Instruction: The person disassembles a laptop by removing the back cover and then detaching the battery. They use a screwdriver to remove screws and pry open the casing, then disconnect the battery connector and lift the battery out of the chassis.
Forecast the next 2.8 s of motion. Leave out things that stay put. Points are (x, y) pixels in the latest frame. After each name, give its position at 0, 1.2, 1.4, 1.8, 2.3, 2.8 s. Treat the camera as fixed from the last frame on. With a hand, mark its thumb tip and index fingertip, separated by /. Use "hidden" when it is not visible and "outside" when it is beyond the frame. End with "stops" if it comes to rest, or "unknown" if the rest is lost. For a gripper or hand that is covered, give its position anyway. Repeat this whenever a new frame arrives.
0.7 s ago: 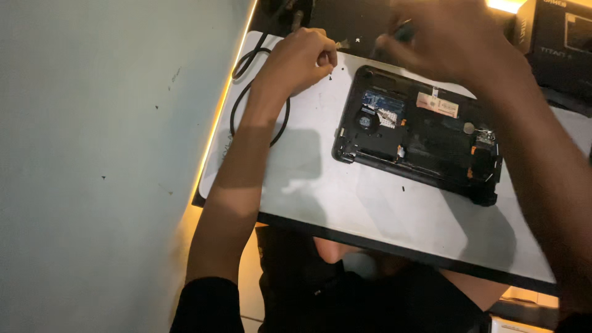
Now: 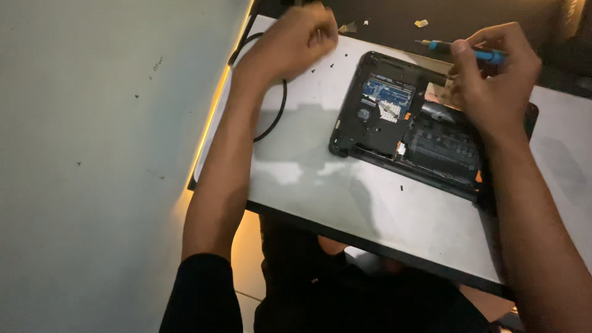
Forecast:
blue-handled screwdriver: (462, 50) (478, 45) (462, 49) (471, 56) (472, 56) (466, 57)
left hand: (328, 37)/(326, 48) (403, 42)/(408, 49) (393, 46)/(398, 49) (405, 46)/(407, 53) (403, 48)/(405, 53) (400, 56)/(399, 62)

